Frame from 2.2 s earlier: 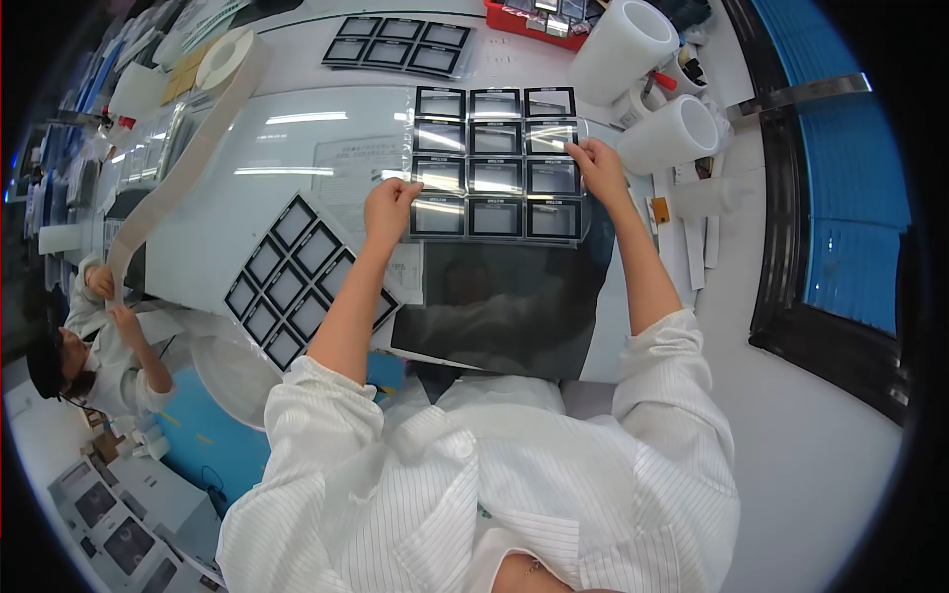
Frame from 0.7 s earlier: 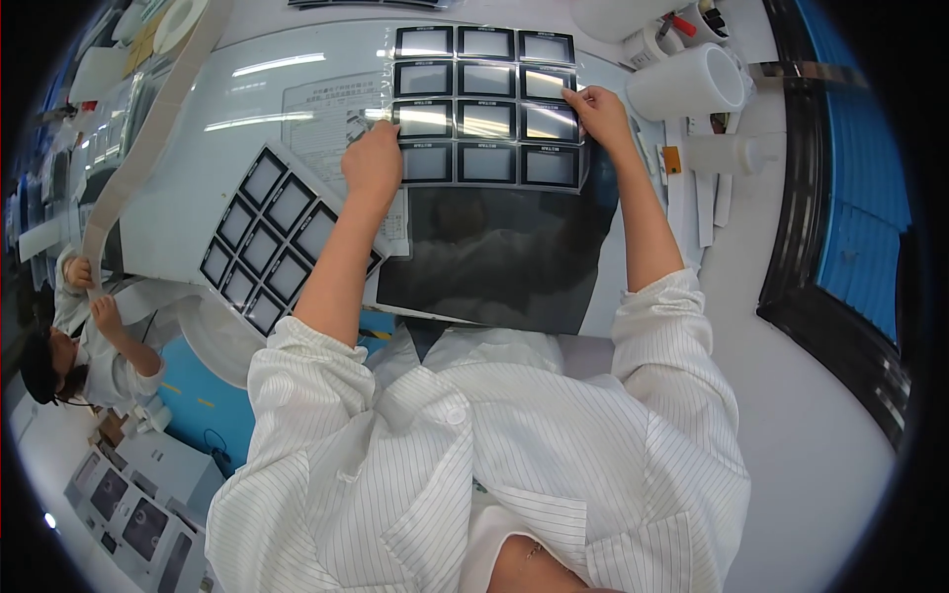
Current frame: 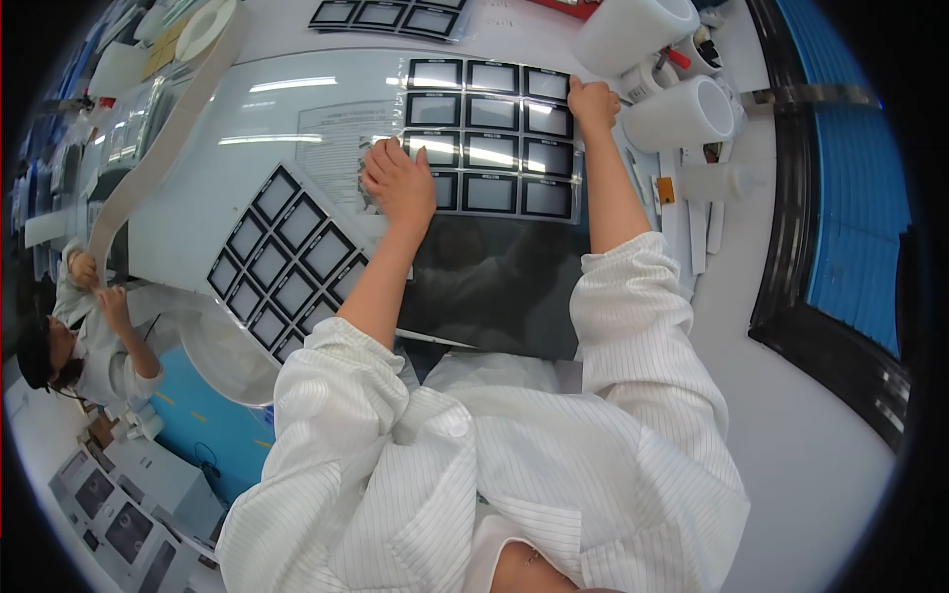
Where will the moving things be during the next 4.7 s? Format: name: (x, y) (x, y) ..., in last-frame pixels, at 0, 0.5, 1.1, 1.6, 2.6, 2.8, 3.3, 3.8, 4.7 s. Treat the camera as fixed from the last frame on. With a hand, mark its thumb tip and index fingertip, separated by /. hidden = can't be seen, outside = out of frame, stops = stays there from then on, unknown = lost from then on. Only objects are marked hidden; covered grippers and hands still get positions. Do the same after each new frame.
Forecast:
sheet of black-framed panels: (489, 136) (481, 138) (482, 138) (499, 306) (473, 341) (468, 342) (467, 345) (466, 344) (458, 347)
small metal blade: hidden hidden (631, 180) (633, 187) (441, 349) (407, 344) (394, 340) (401, 341) (483, 352)
left hand: (417, 153)/(388, 141) (415, 159)/(386, 145) (415, 134)/(398, 139) (441, 321)/(440, 312) (419, 359)/(422, 351) stops
right hand: (568, 75)/(587, 86) (553, 86)/(562, 95) (554, 115)/(562, 107) (624, 208)/(636, 212) (452, 344)/(447, 336) (426, 345)/(419, 339) (414, 341)/(405, 336) (422, 344)/(414, 337) (501, 353)/(497, 348)

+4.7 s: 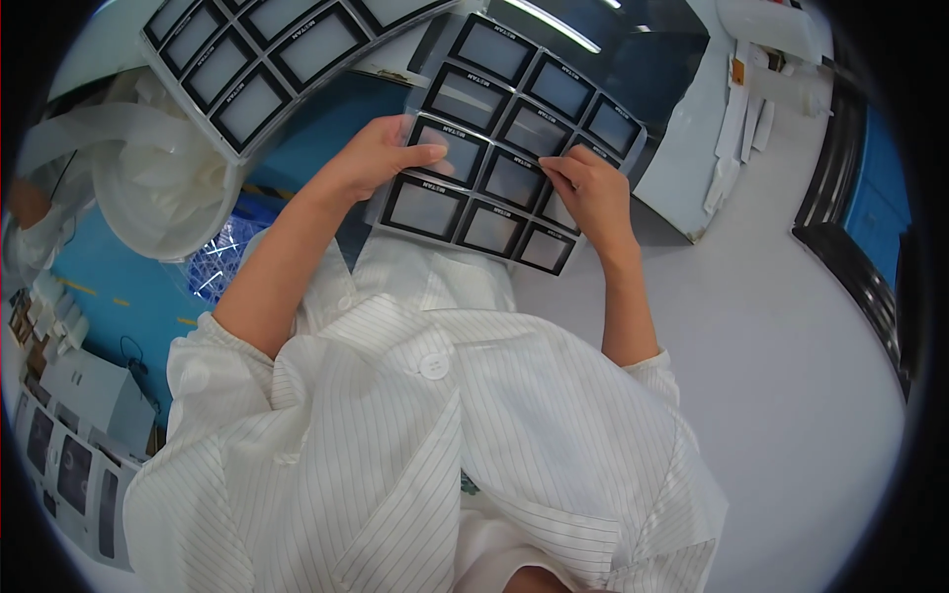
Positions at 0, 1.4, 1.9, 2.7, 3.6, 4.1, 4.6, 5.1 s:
sheet of black-framed panels: (501, 145) (500, 144) (522, 137) (568, 112) (602, 125) (578, 118) outside hidden
small metal blade: (535, 160) (630, 233) (649, 145) (691, 120) (692, 128) (661, 146) (719, 35) outside
left hand: (443, 152)/(444, 144) (445, 149)/(444, 145) (446, 133)/(447, 127) (454, 188)/(457, 182) (518, 76)/(494, 65) (475, 118)/(432, 95) outside unknown
right hand: (553, 172)/(550, 163) (638, 220)/(640, 224) (600, 154)/(639, 153) (649, 126)/(666, 120) (662, 130)/(666, 142) (627, 136)/(639, 154) (682, 20)/(679, 21) unknown

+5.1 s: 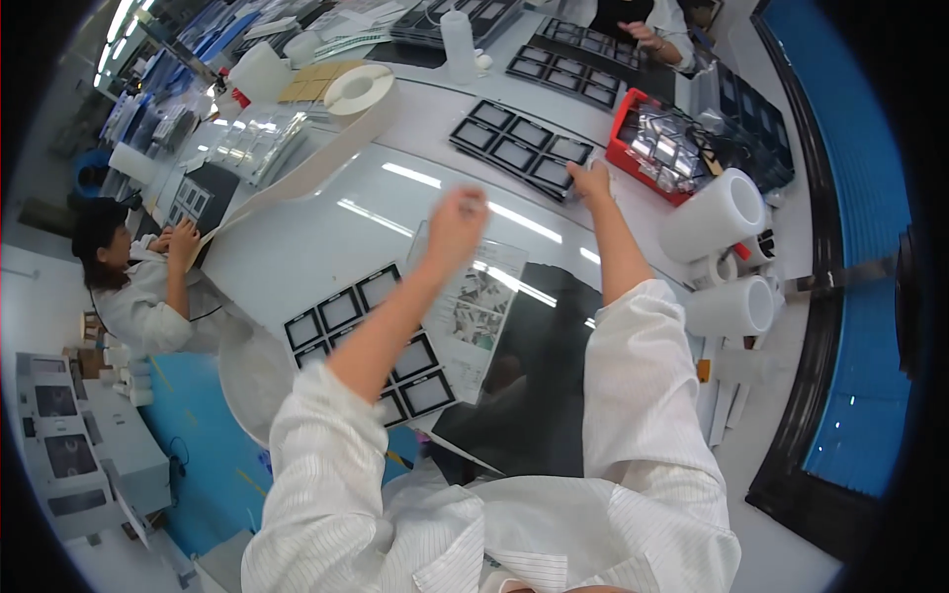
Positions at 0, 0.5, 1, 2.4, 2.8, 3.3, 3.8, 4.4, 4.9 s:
sheet of black-framed panels: (520, 148) (498, 147) stops
small metal blade: (638, 305) (621, 270) (654, 256) hidden hidden hidden hidden hidden hidden
sheet of black-framed panels: (366, 348) (366, 348) (366, 348) (363, 363) (542, 412) (573, 419) (574, 406) (570, 411) (566, 409)
left hand: (474, 211)/(469, 200) (471, 424)/(472, 415) (439, 438)/(439, 429) (299, 397)/(280, 393) (493, 440)/(493, 443) (535, 452)/(537, 454) (523, 448)/(525, 448) (501, 416)/(505, 427) (537, 437)/(547, 436)
right hand: (560, 156)/(572, 158) (605, 275)/(616, 265) (658, 269)/(659, 251) (415, 327)/(418, 312) (557, 371)/(579, 341) (523, 479)/(554, 417) (536, 453)/(543, 439) (550, 449)/(552, 434) (529, 449)/(538, 448)

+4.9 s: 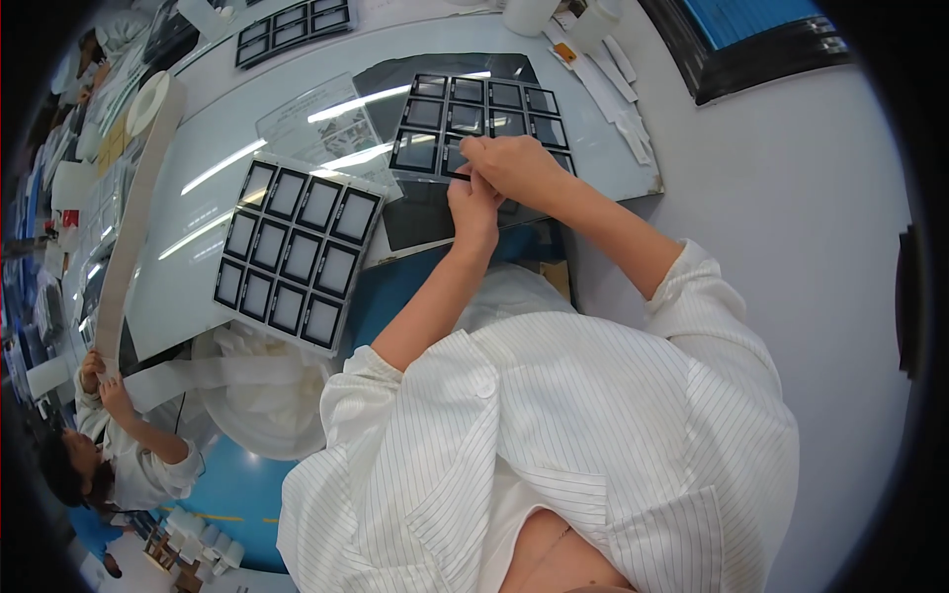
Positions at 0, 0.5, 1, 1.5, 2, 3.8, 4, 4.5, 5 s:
sheet of black-framed panels: (482, 127) (481, 138) (489, 134) (492, 134) (486, 142) (484, 159) (490, 171) (520, 177) (508, 235)
clear plastic trim grid: hidden hidden hidden hidden hidden (506, 116) (507, 93) (538, 69) (638, 139)
left hand: (475, 158)/(486, 158) (491, 174)/(505, 170) (410, 169)/(419, 150) (444, 153)/(448, 143) (450, 160)/(451, 153) (443, 140)/(444, 139) (448, 158)/(448, 141) (480, 194)/(485, 179) (457, 244)/(485, 200)
right hand: (477, 170)/(483, 161) (509, 181)/(511, 170) (520, 156)/(512, 147) (506, 143)/(503, 143) (496, 155)/(497, 160) (523, 105)/(543, 124) (537, 67)/(553, 92) outside/(665, 18) (802, 143)/(771, 147)

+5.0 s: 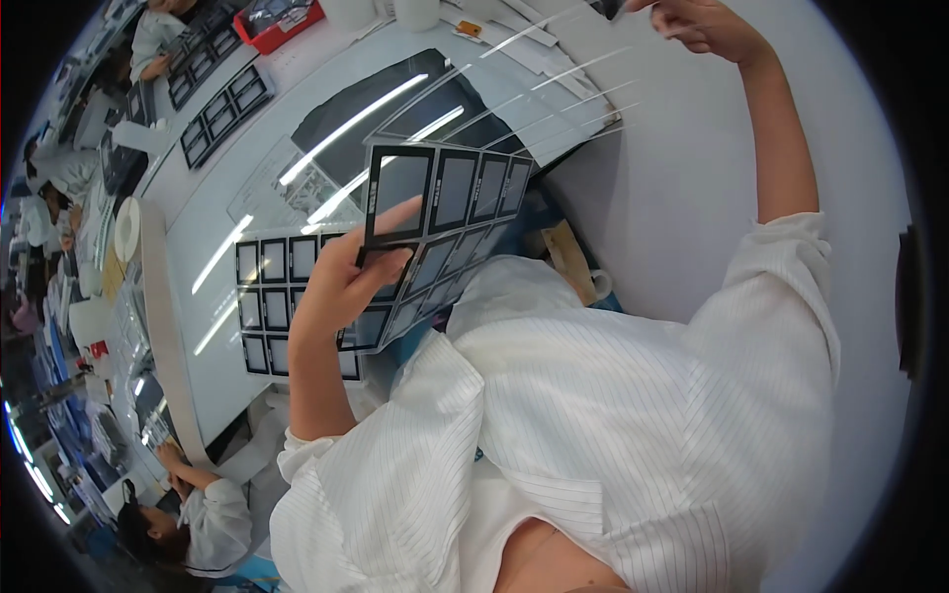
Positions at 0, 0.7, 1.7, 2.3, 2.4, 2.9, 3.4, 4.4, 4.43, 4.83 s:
sheet of black-framed panels: (445, 230) (507, 240) (326, 255) (382, 203) (380, 198) (425, 189) (422, 157) (333, 110) stops
clear plastic trim grid: (541, 82) (606, 164) hidden (582, 311) (600, 333) hidden hidden hidden hidden hidden
left hand: (407, 256)/(417, 206) (479, 239)/(485, 197) (289, 215)/(283, 173) (359, 188)/(345, 156) (367, 190)/(352, 152) (379, 201)/(373, 157) (380, 229)/(386, 215) (351, 341)/(347, 343) (347, 357)/(341, 360) (361, 377)/(344, 382)
right hand: (704, 2)/(676, 22) (730, 115)/(698, 23) (722, 231)/(715, 239) (621, 317)/(613, 321) (619, 322)/(611, 325) (565, 211)/(545, 211) (490, 82)/(482, 88) (404, 96)/(407, 97) (402, 106)/(406, 103) (349, 260)/(330, 219)

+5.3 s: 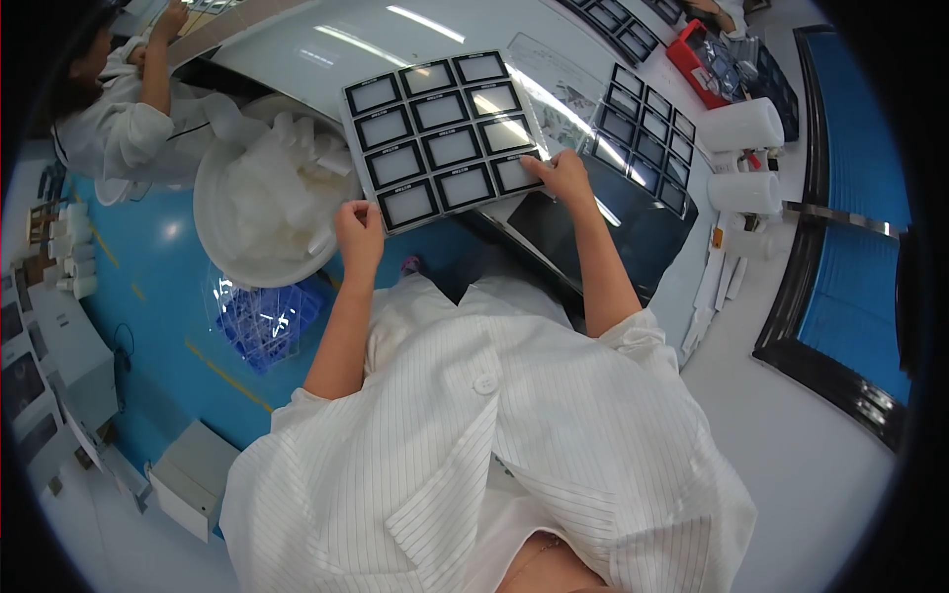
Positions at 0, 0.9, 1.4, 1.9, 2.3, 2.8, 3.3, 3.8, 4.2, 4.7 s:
sheet of black-framed panels: (442, 135) (435, 135) (431, 132) (432, 132) (427, 130) (425, 124) (434, 125) (437, 121) (437, 120) (443, 111)
left hand: (376, 205)/(367, 205) (368, 191)/(372, 199) (379, 210)/(385, 197) (382, 207)/(390, 197) (385, 204)/(394, 193) (394, 203)/(404, 193) (406, 199)/(414, 194) (413, 197)/(422, 193) (411, 190)/(419, 191) (426, 192)/(435, 189)
right hand: (522, 165)/(555, 169) (457, 207)/(457, 171) (418, 214)/(406, 189) (416, 219)/(407, 208) (412, 218)/(407, 207) (414, 211)/(419, 210) (426, 208)/(440, 177) (432, 207)/(445, 181) (432, 206)/(443, 183) (430, 186)/(446, 173)

